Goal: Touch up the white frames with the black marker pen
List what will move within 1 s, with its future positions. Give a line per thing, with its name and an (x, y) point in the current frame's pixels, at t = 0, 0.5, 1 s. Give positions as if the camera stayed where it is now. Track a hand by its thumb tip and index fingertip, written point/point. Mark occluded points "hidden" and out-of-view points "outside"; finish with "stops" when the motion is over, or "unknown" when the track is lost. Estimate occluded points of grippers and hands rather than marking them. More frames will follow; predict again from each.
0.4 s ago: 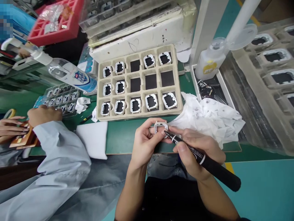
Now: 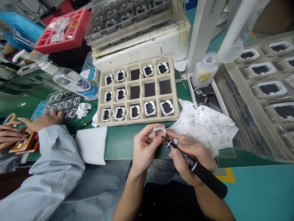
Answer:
small white plastic frame: (159, 133) (154, 136) (152, 134)
black marker pen: (196, 167) (197, 179) (203, 175)
left hand: (166, 134)/(164, 127) (162, 135)/(160, 130) (158, 131)/(159, 125)
right hand: (172, 151)/(175, 151) (174, 162)/(178, 169) (180, 154)/(188, 153)

